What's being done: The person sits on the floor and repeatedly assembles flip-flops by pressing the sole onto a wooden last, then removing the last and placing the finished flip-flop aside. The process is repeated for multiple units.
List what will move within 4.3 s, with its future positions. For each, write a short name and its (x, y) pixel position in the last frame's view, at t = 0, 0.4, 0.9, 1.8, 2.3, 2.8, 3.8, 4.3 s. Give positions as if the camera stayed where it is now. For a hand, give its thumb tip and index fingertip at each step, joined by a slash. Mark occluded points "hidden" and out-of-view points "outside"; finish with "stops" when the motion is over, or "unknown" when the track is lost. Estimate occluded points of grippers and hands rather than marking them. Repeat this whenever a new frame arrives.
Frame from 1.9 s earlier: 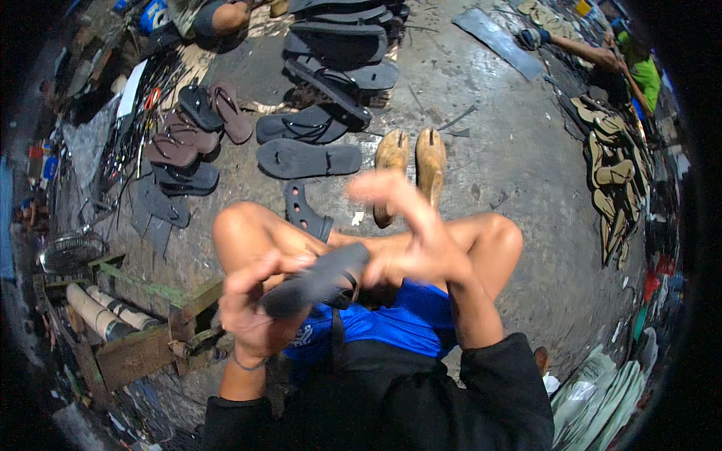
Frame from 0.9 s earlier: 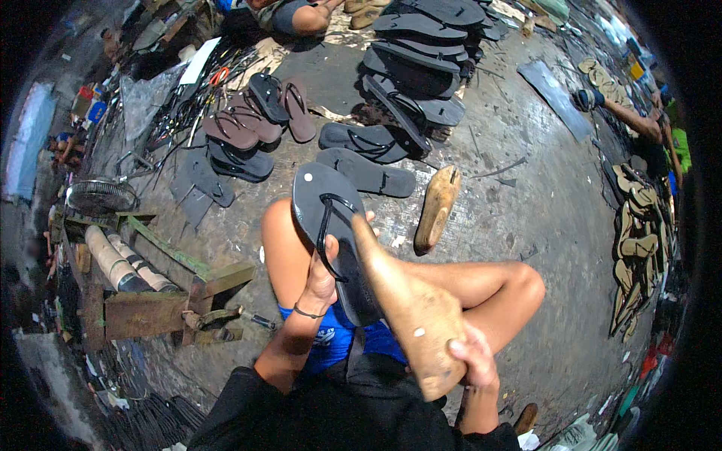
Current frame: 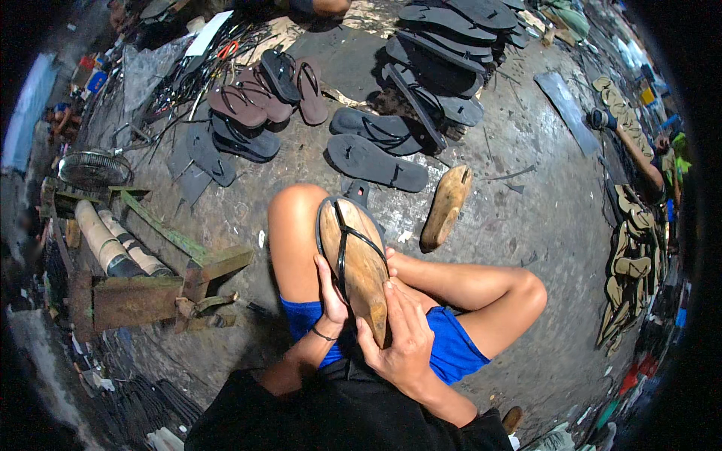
black flip-flop: (347, 265) (347, 247) (406, 258) (406, 305) (381, 234) (444, 300) (484, 274) (405, 243)
wooden shoe last: (357, 265) (362, 249) (397, 269) (375, 320) (386, 246) (454, 324) (429, 360) (408, 286)
left hand: (311, 256)/(378, 246) (326, 246)/(364, 235) (361, 293)/(385, 237) (327, 393)/(353, 331) (407, 324)/(345, 227) (416, 305)/(407, 288) (407, 335)/(412, 293) (361, 305)/(362, 261)
right hand: (366, 323)/(392, 283) (371, 304)/(400, 266) (398, 297)/(424, 238) (412, 363)/(383, 362) (384, 352)/(423, 285) (472, 354)/(445, 291) (457, 345)/(471, 278) (374, 308)/(422, 245)

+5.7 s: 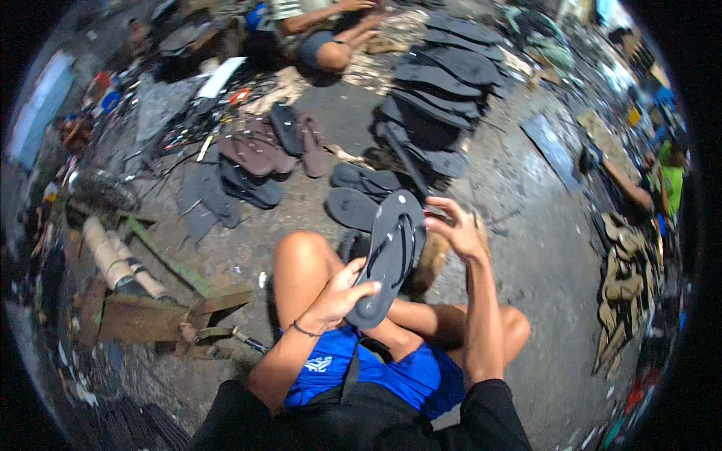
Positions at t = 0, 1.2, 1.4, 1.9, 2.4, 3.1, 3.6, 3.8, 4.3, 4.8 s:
black flip-flop: (389, 257) (275, 141) stops
wooden shoe last: (430, 262) (430, 262) (430, 262) (430, 262) (430, 262) (448, 274) (376, 326) (371, 332) (354, 299) (381, 264)
black flip-flop: (404, 160) (401, 314) (390, 339) (375, 347) (376, 336) (365, 306) (346, 289) (341, 294) (341, 302) (369, 258)
left hand: (382, 279)/(384, 257) (377, 326)/(415, 293) (372, 360)/(405, 322) (366, 368)/(389, 330) (363, 347)/(372, 323) (377, 309)/(389, 295) (325, 291)/(366, 286) (311, 300)/(361, 289) (314, 298)/(358, 290) (388, 284)/(369, 251)
right hand: (432, 224)/(433, 207) (423, 347)/(431, 309) (419, 371)/(432, 347) (399, 367)/(402, 336) (407, 365)/(411, 317) (461, 302)/(454, 282) (385, 379)/(409, 342) (380, 386)/(403, 349) (360, 345)/(386, 316) (372, 327)/(416, 280)

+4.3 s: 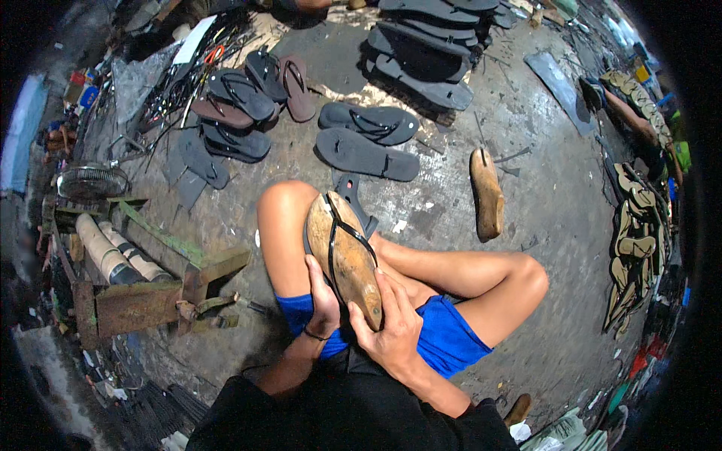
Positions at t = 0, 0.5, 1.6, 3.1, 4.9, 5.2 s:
wooden shoe last: (344, 257) (366, 210) (385, 308) (440, 301) (451, 209) (451, 209)
black flip-flop: (336, 257) (358, 206) (396, 298) (432, 244) (413, 236) (337, 160)
left hand: (305, 257)/(352, 243) (380, 237)/(356, 199) (326, 426)/(345, 289) (391, 321)/(396, 272) (379, 213)/(427, 210) (325, 181)/(322, 174)
right hand: (357, 307)/(383, 272) (368, 286)/(412, 229) (379, 366)/(371, 348) (420, 320)/(434, 258) (440, 190)/(437, 174) (438, 170)/(446, 150)

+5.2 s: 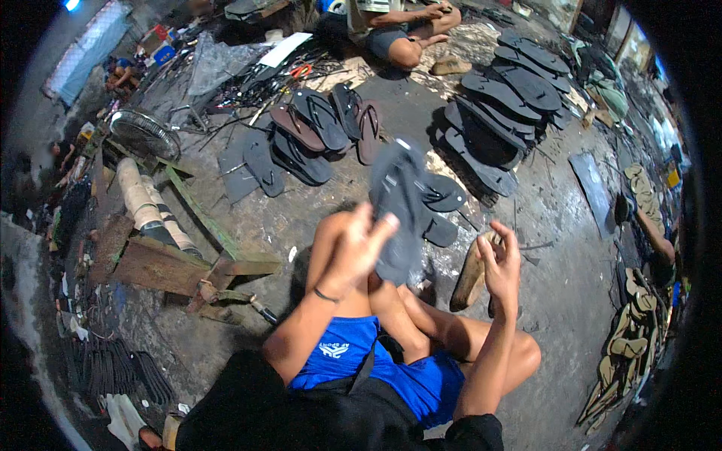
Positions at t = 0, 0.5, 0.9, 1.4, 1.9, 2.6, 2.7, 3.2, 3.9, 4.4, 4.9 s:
wooden shoe last: (472, 274) (472, 274) (472, 274) (472, 274) (472, 274) (472, 274) (472, 274) (477, 260) (414, 344) (478, 266) (489, 275)
black flip-flop: (397, 209) (281, 161) stops
brown flip-flop with grey sole: (479, 163) (479, 163) (484, 168) (471, 225) (454, 331) (441, 322) (438, 326) (421, 335) (380, 251) (400, 267) (425, 278)
left hand: (388, 222)/(386, 215) (311, 184)/(291, 167) (358, 202)/(348, 179) (429, 257)/(461, 234) (389, 362)/(423, 336) (382, 352)/(408, 332) (381, 350)/(404, 330) (396, 349)/(411, 332) (378, 247)/(393, 238) (378, 242)/(408, 234) (414, 275)/(422, 271)
right hand: (480, 242)/(489, 228) (466, 229)/(474, 227) (502, 189)/(506, 196) (467, 263)/(484, 249) (424, 378)/(435, 338) (424, 369)/(432, 346) (417, 366)/(426, 347) (462, 278)/(486, 274) (434, 389)/(442, 359) (467, 279)/(483, 271) (440, 294)/(441, 297)

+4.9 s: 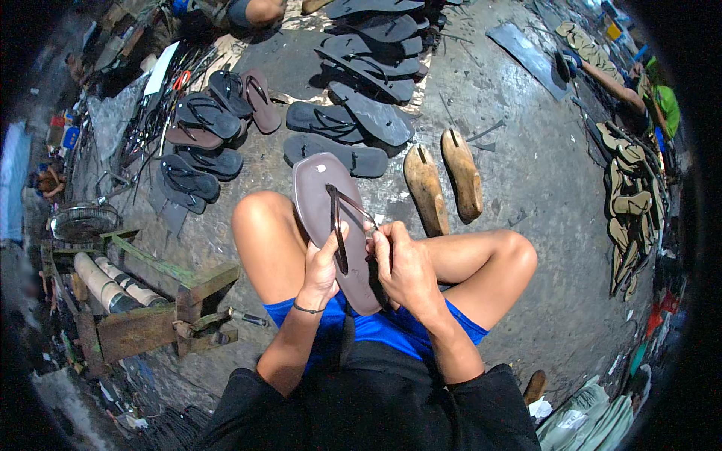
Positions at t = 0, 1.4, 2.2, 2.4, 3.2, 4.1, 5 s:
wooden shoe last: (425, 189) (346, 289) (315, 261) (332, 222) (352, 273) (400, 349) (429, 342)
brown flip-flop with grey sole: (338, 231) (320, 260) (319, 254) (332, 207) (374, 247) (437, 246) (404, 319)
left hand: (342, 226)/(351, 217) (283, 246)/(330, 232) (286, 263)/(331, 241) (318, 242)/(330, 216) (318, 313)/(344, 248) (308, 440)/(390, 341) (374, 351)/(383, 357)
right hand: (377, 235)/(382, 235) (379, 340)/(398, 296) (340, 310)/(359, 272) (352, 281)/(377, 241) (387, 317)/(375, 293) (390, 339)/(361, 309) (472, 361)/(432, 315)

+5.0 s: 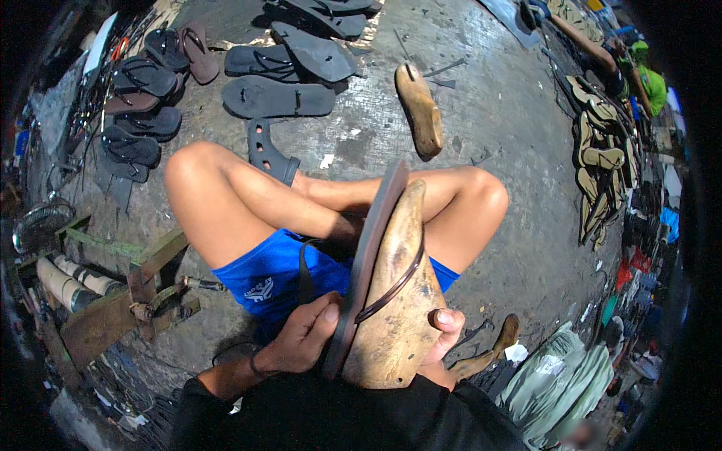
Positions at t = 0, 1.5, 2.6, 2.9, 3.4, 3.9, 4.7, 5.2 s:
wooden shoe last: (397, 295) (312, 232) (340, 113) (340, 113) (340, 113) (340, 113) (340, 113) (382, 97)
brown flip-flop with grey sole: (367, 268) (309, 184) (314, 175) (278, 115) (150, 62) stops
brown flip-flop with grey sole: (315, 51) (315, 51) (315, 51) (315, 51) (318, 53) (319, 239) (293, 257) (292, 245)
left hand: (335, 309)/(347, 314) (285, 253)/(278, 208) (255, 141)/(327, 124) (254, 142)/(253, 115) (242, 122)/(228, 86) (293, 260)/(309, 212) (283, 288)/(285, 247) (293, 263)/(308, 232)
right hand: (448, 316)/(398, 263) (290, 253)/(319, 174) (346, 114)/(338, 90) (335, 64)/(344, 50) (351, 71)/(360, 63) (349, 278)/(353, 210) (327, 277)/(321, 247) (365, 121)/(380, 102)

